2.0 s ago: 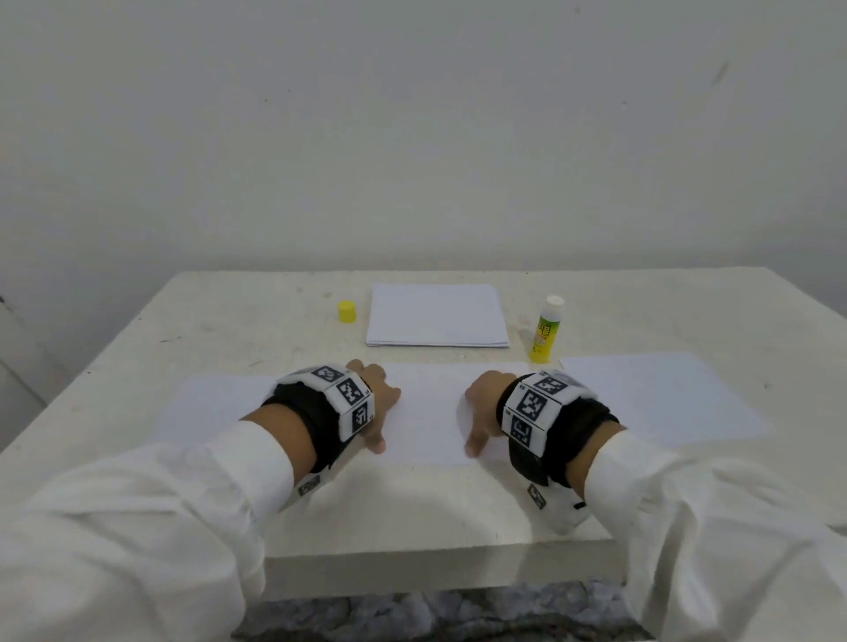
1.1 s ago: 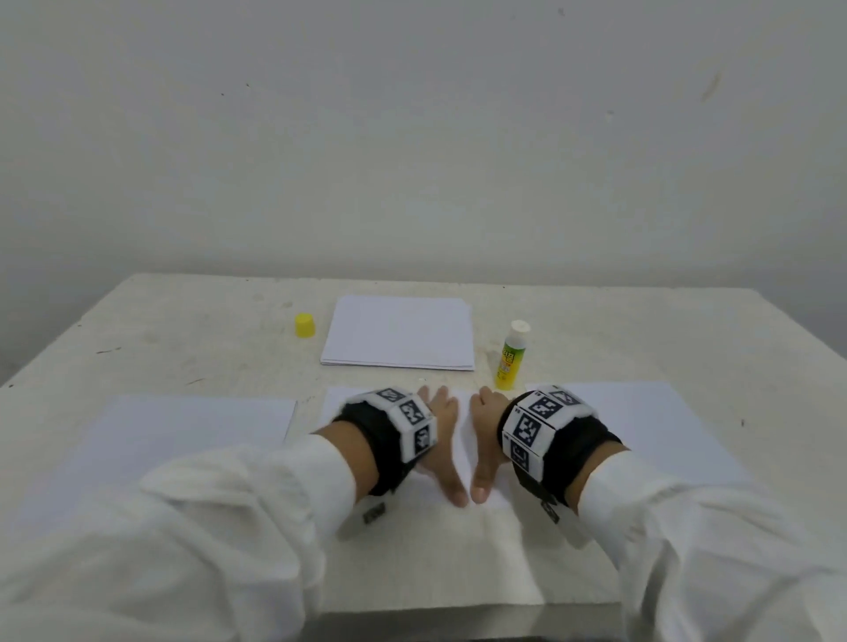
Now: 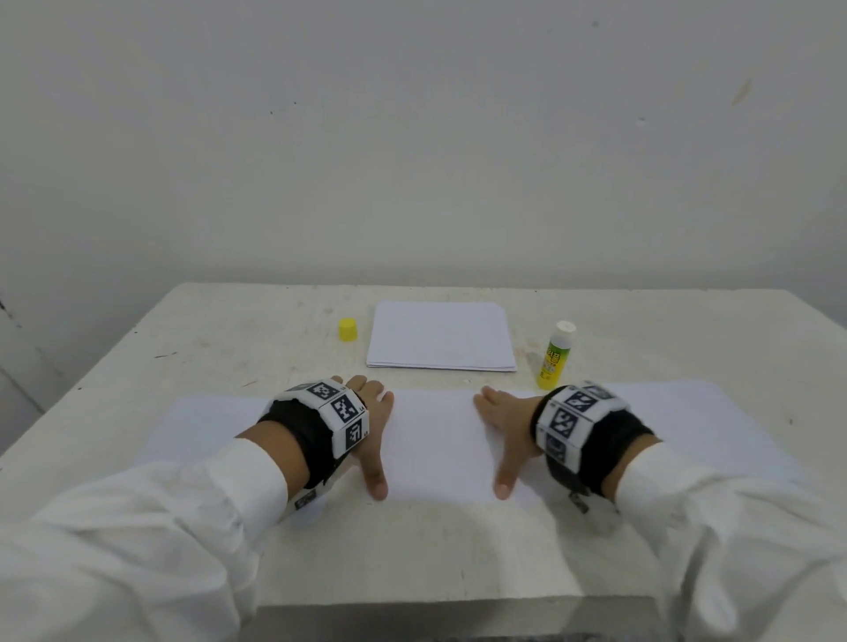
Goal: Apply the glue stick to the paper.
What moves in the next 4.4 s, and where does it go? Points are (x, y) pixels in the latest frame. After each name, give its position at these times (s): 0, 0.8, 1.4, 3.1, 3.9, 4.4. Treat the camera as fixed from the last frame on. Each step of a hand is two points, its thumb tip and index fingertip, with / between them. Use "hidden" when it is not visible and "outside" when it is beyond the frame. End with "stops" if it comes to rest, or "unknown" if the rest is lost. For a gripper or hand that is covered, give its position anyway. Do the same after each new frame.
white paper sheet: (442, 443) (425, 444) (452, 444) (439, 335) stops
white paper sheet: (696, 428) (696, 428) (696, 428) (696, 428) (645, 429) (624, 424)
left hand: (383, 498)/(381, 403) (380, 499)/(386, 397) (393, 468)/(396, 362) (404, 377)/(379, 352) (642, 450)/(598, 415) (635, 437)/(594, 420)
right hand: (496, 489)/(477, 387) (448, 499)/(426, 406) (518, 490)/(500, 391) (479, 386)/(492, 356) (676, 468)/(709, 423) (672, 487)/(692, 458)

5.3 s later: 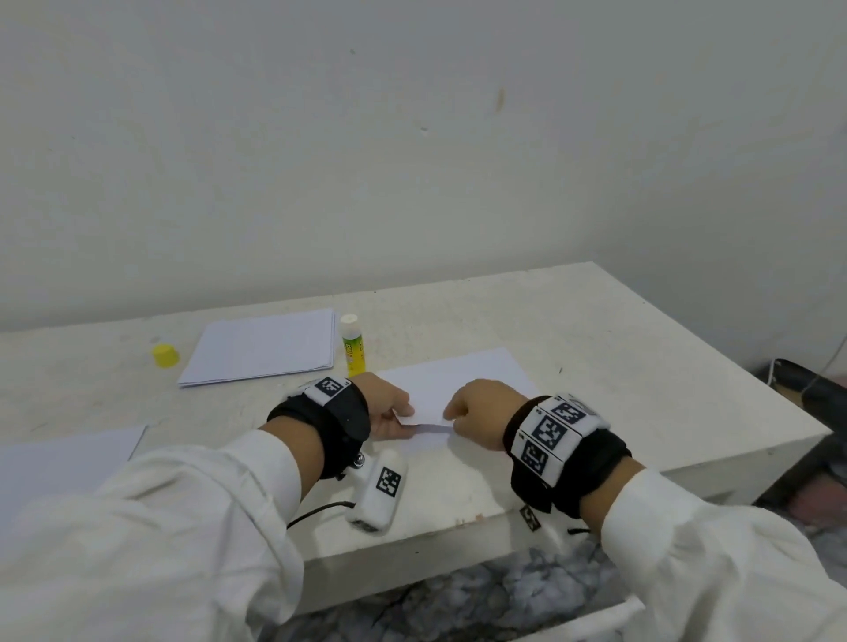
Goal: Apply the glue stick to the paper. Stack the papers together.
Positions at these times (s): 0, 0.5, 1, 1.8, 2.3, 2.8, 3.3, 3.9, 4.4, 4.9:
yellow glue stick: (353, 345) (353, 345) (353, 345) (356, 347) (262, 352) (165, 390) (248, 382) (304, 341) (154, 410) (123, 472)
white paper sheet: (447, 385) (453, 381) (418, 422) (300, 456) stops
left hand: (407, 422)/(414, 410) (405, 420)/(413, 407) (310, 448)/(324, 425) (187, 492)/(203, 444) (189, 500)/(201, 447) (180, 517)/(204, 451) (178, 516)/(196, 444) (160, 525)/(192, 427) (153, 531)/(184, 426) (164, 531)/(197, 424)
right hand: (460, 415)/(450, 411) (459, 444)/(455, 410) (517, 421)/(518, 403) (349, 366)/(368, 361) (267, 355)/(283, 363) (166, 381)/(182, 386) (253, 374)/(266, 375) (298, 347)/(312, 348) (156, 410)/(170, 410) (130, 476)/(151, 475)

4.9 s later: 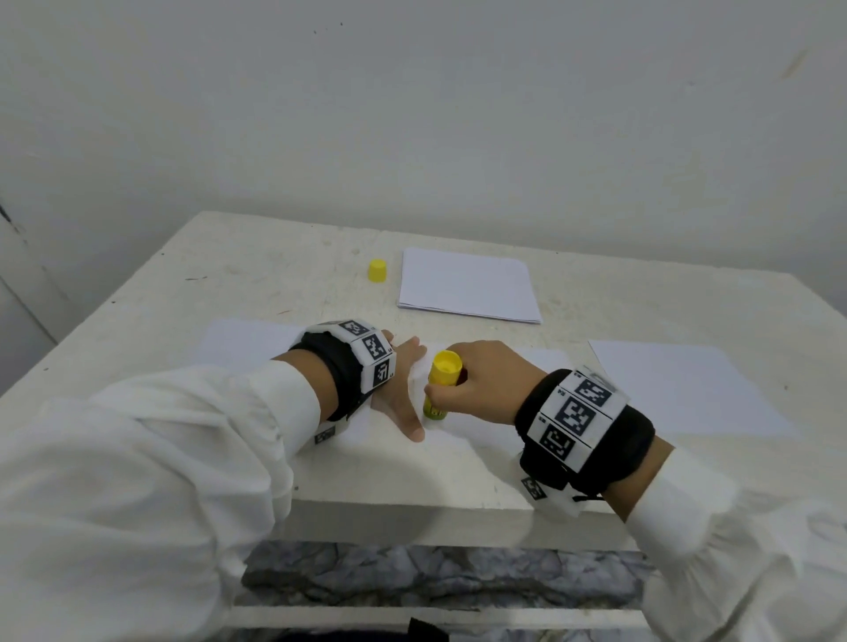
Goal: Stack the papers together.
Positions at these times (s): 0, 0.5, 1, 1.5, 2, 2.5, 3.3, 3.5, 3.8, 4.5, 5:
yellow glue stick: (441, 385) (527, 402) (616, 391) (580, 327) (580, 327) (617, 385) (590, 305) (581, 311) stops
white paper sheet: (249, 345) (249, 345) (249, 345) (249, 345) (249, 345) (249, 345) (249, 345) (249, 345) (249, 345) (249, 345) (301, 380)
left hand: (426, 442)/(426, 348) (416, 433)/(422, 340) (418, 437)/(422, 337) (448, 387)/(431, 366) (549, 419)/(530, 369) (550, 419)/(534, 368) (543, 426)/(533, 376) (526, 420)/(533, 376) (528, 404)/(533, 376) (282, 398)/(291, 335) (285, 400)/(295, 338)
right hand: (428, 388)/(453, 393) (511, 403)/(523, 402) (597, 387)/(616, 395) (561, 326)/(589, 331) (560, 327)/(589, 331) (591, 382)/(625, 387) (583, 315)/(591, 301) (577, 324)/(587, 308) (588, 336)/(605, 338) (328, 387)/(381, 360) (326, 397)/(377, 351)

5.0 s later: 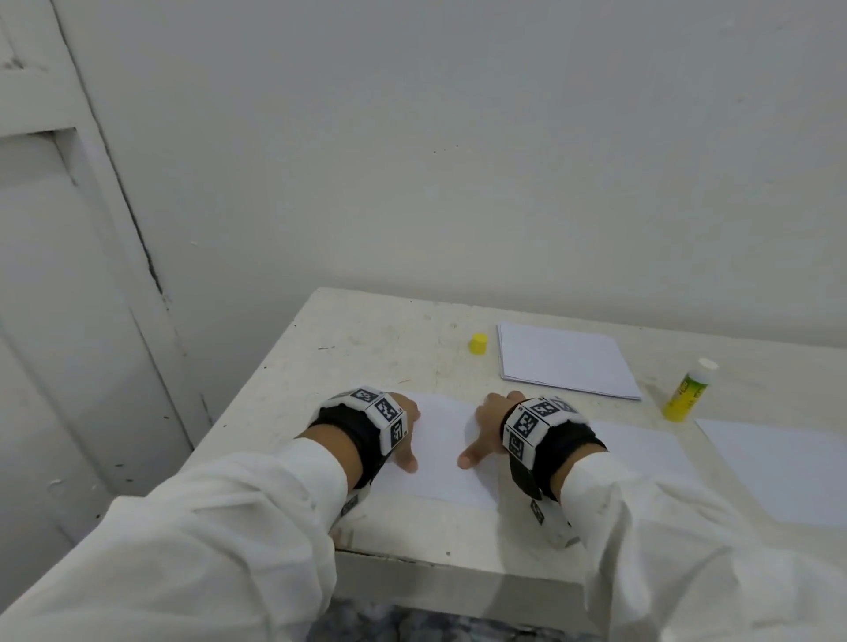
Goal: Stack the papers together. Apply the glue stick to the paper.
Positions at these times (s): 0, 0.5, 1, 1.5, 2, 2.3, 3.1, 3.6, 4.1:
white paper sheet: (439, 447) (436, 440) (396, 441) (408, 428) (413, 431) (421, 432) (443, 409) (589, 435) (595, 454)
left hand: (413, 465)/(413, 405) (416, 473)/(402, 401) (364, 399)/(361, 392) (362, 403)/(347, 406) (351, 436)/(349, 440) (371, 424)/(373, 423) (380, 430)/(385, 429) (535, 459)/(537, 445) (546, 493)/(549, 473)
right hand: (452, 464)/(488, 421) (449, 444)/(469, 437) (452, 470)/(445, 456) (458, 438)/(478, 454) (468, 449)/(478, 456) (465, 445)/(480, 443) (513, 459)/(518, 444) (674, 498)/(689, 477) (683, 504)/(705, 507)

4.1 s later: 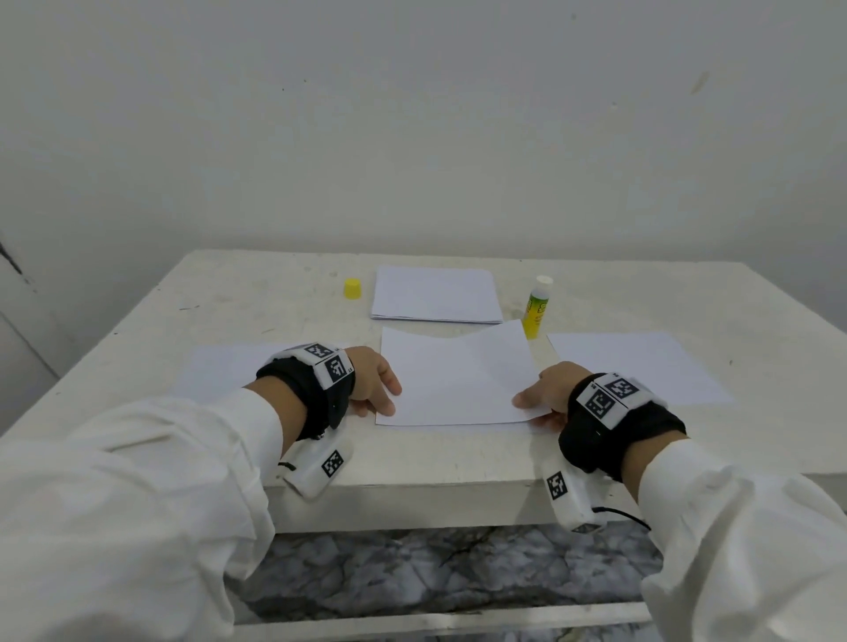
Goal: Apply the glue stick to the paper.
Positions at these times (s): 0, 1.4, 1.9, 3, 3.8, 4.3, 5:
left hand: (391, 414)/(394, 396) (391, 416)/(395, 398) (389, 417)/(395, 399) (390, 418)/(389, 344) (456, 427)/(441, 342) (391, 424)/(397, 342) (402, 419)/(393, 324)
right hand: (513, 406)/(530, 406) (526, 414)/(552, 403) (526, 419)/(550, 404) (496, 425)/(492, 348) (513, 434)/(521, 370) (423, 436)/(397, 391) (518, 440)/(525, 377)

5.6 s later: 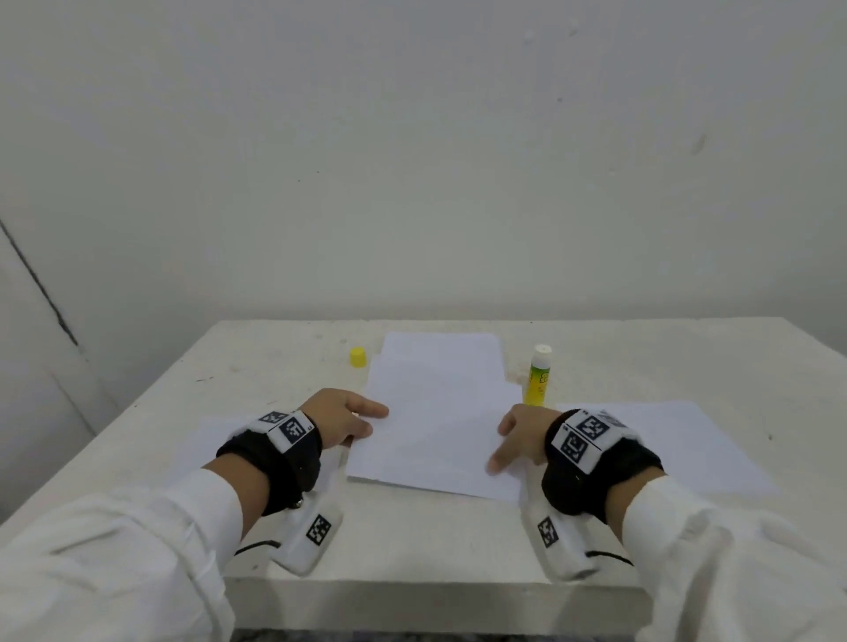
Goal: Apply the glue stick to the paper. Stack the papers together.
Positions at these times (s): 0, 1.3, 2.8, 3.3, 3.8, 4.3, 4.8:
white paper sheet: (439, 430) (438, 349) (440, 359) stops
white paper sheet: (675, 443) (675, 443) (643, 443) (640, 437) (655, 429) (610, 449) (470, 463)
left hand: (364, 430)/(381, 413) (444, 383)/(424, 385) (590, 429)/(568, 371) (601, 453)/(605, 441) (589, 455)/(601, 442) (528, 466)/(535, 444) (397, 473)/(408, 439)
right hand: (495, 468)/(508, 437) (479, 404)/(483, 396) (639, 477)/(684, 473) (667, 459)/(675, 443) (660, 505)/(655, 476) (704, 467)/(700, 452) (536, 397)/(568, 370)

